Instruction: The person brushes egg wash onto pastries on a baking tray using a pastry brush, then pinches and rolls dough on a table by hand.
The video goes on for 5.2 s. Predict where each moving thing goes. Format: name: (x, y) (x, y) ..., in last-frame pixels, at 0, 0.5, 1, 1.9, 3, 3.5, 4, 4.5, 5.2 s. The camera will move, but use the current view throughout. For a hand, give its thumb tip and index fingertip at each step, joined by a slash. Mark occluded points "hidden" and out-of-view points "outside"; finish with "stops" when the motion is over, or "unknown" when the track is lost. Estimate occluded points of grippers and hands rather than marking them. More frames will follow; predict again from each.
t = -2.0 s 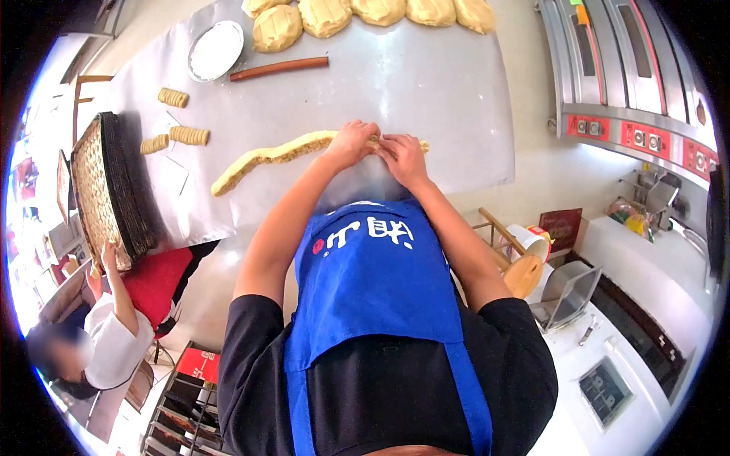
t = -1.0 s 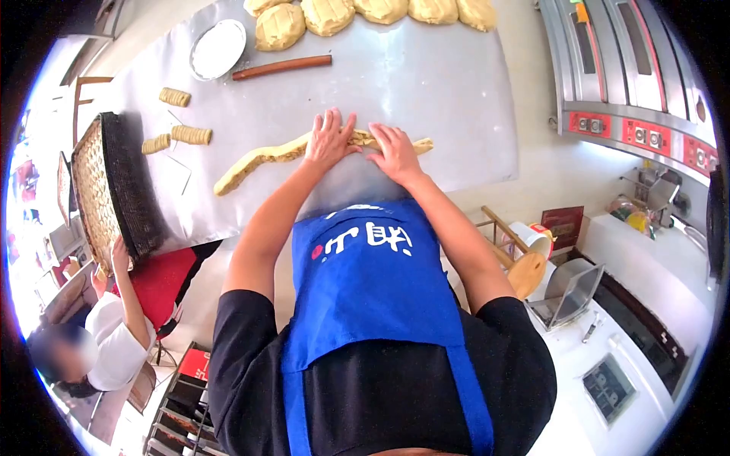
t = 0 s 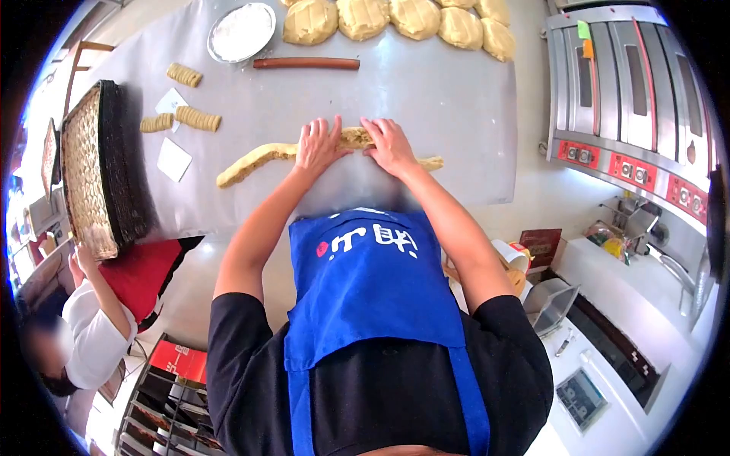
long filled dough log: (322, 144) (321, 137) (321, 158) (328, 155) (330, 156) (328, 158) (326, 149) (323, 150) (325, 155)
left hand: (350, 151)/(338, 113) (346, 142)/(333, 115) (360, 159)/(360, 143) (381, 152)/(380, 146) (367, 152)/(368, 141) (362, 158)/(358, 133) (338, 156)/(328, 127) (342, 153)/(342, 143) (330, 175)/(314, 142)
right hand: (367, 144)/(364, 124) (359, 138)/(357, 119) (380, 158)/(382, 137) (386, 151)/(388, 144) (393, 151)/(393, 147) (368, 151)/(370, 148) (351, 159)/(347, 136) (348, 154)/(351, 146) (345, 159)/(344, 136)

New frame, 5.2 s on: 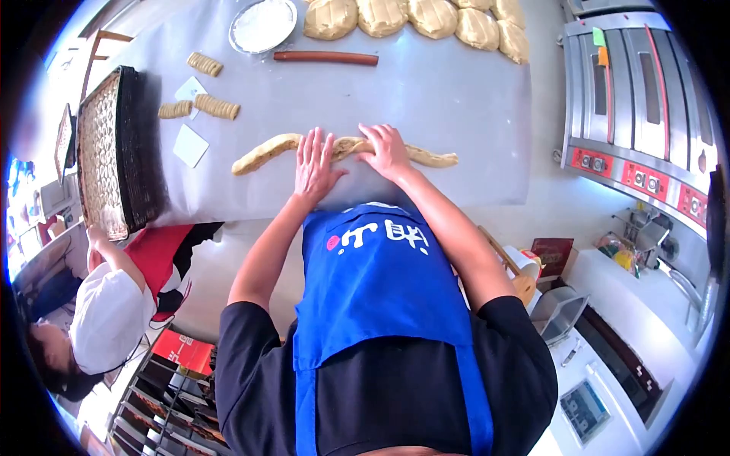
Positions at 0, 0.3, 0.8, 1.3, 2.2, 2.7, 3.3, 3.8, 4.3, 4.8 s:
left hand: (345, 166)/(330, 132) (337, 157)/(322, 121) (341, 146)/(341, 134) (347, 144)/(346, 137) (326, 143)/(326, 134) (356, 145)/(354, 140) (391, 148)/(391, 140) (379, 146)/(378, 140) (342, 148)/(334, 130) (329, 143)/(328, 135)
right hand: (360, 151)/(360, 128) (347, 150)/(342, 129) (345, 146)/(345, 128) (349, 139)/(352, 130) (369, 141)/(368, 131) (364, 139)/(364, 132) (408, 151)/(411, 143) (397, 146)/(397, 140) (376, 141)/(379, 130) (334, 148)/(336, 133)

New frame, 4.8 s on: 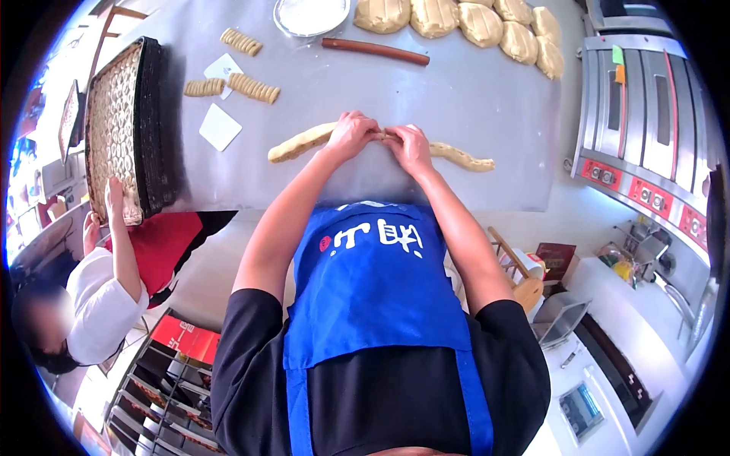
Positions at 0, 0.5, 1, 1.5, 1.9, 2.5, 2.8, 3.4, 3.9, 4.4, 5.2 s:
long filled dough log: (381, 135) (379, 139) (378, 138) (376, 135) (377, 132) (364, 142) (365, 140) (370, 139) stops
left hand: (377, 139)/(378, 130) (372, 148)/(367, 124) (331, 144)/(314, 111) (327, 142)/(311, 106) (321, 146)/(301, 110) (298, 164)/(290, 143) (334, 152)/(328, 143) (361, 142)/(356, 135) (364, 145)/(360, 140) (355, 142)/(352, 137) (352, 141)/(349, 136)
right hand: (383, 144)/(386, 129) (379, 143)/(382, 133) (351, 143)/(347, 116) (341, 142)/(336, 109) (334, 133)/(326, 104) (330, 159)/(326, 134) (365, 150)/(359, 122) (366, 143)/(369, 135) (364, 145)/(363, 136) (377, 144)/(374, 135) (359, 145)/(362, 140)

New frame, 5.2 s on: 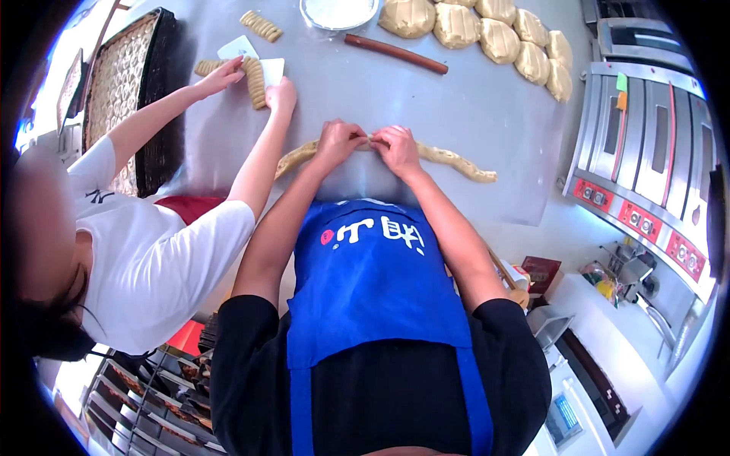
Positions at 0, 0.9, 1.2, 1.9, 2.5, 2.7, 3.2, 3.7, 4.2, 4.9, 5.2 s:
long filled dough log: (386, 142) (383, 141) (384, 142) (384, 143) (386, 145) (382, 144) (376, 145) (383, 144) (384, 145) (365, 146) (363, 147)
left hand: (365, 140)/(363, 134) (351, 142)/(348, 136) (350, 149)/(348, 143) (339, 141)/(339, 129) (323, 153)/(318, 143) (322, 149)/(319, 142) (313, 152)/(308, 143) (309, 163)/(305, 156) (314, 160)/(309, 154) (292, 160)/(289, 154) (289, 159)/(285, 150)
right hand: (372, 145)/(375, 140) (352, 143)/(353, 135) (354, 146)/(350, 139) (344, 147)/(344, 135) (333, 149)/(330, 137) (328, 144)/(326, 134) (325, 153)/(325, 145) (318, 159)/(310, 143) (315, 154)/(314, 149) (302, 159)/(302, 149) (299, 161)/(300, 148)

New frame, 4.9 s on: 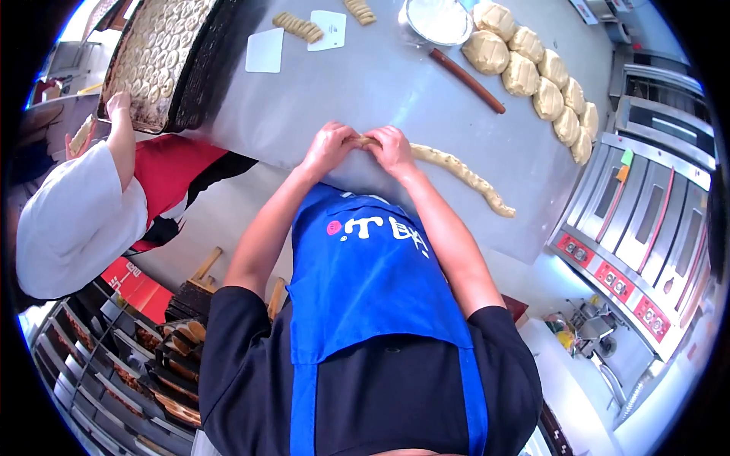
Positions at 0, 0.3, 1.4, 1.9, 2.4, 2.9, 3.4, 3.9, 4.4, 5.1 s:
left hand: (357, 144)/(355, 137) (354, 143)/(353, 133) (335, 141)/(332, 130) (341, 141)/(340, 132) (341, 140)/(341, 133) (330, 138)/(329, 128) (327, 138)/(330, 127) (322, 139)/(317, 131) (322, 142)/(318, 131) (353, 140)/(354, 132)
right hand: (365, 147)/(367, 137) (362, 147)/(367, 135) (348, 141)/(350, 133) (347, 140)/(344, 134) (349, 139)/(351, 133) (350, 136)/(351, 125) (336, 139)/(337, 130) (331, 133)/(333, 129) (328, 133)/(328, 129) (423, 141)/(422, 137)

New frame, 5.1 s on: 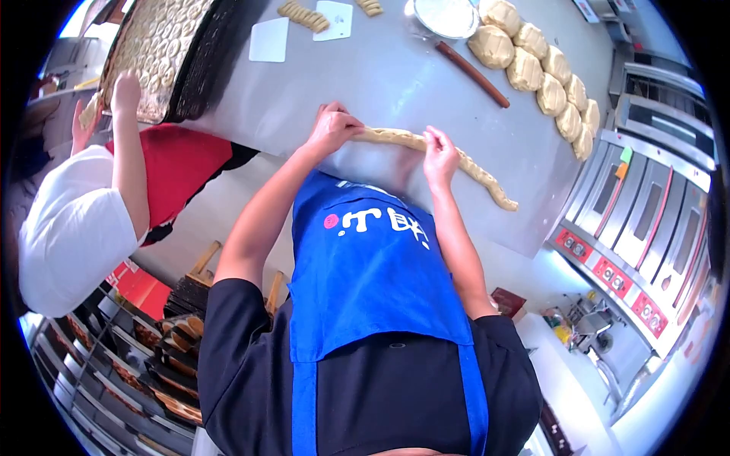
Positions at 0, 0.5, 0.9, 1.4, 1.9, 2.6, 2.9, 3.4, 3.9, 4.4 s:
left hand: (360, 130)/(361, 122) (375, 136)/(374, 127) (392, 135)/(390, 129) (411, 138)/(409, 130) (433, 142)/(431, 133) (417, 141)/(413, 135) (405, 133)/(401, 126) (356, 120)/(348, 99) (343, 120)/(299, 84) (409, 44)/(427, 58)
right hand: (430, 133)/(429, 129) (379, 134)/(379, 128) (440, 134)/(443, 125) (455, 142)/(461, 134) (462, 153)/(462, 148) (519, 207)/(519, 201) (534, 200)/(546, 199) (433, 53)/(464, 36) (401, 11)/outside (440, 89)/(428, 63)

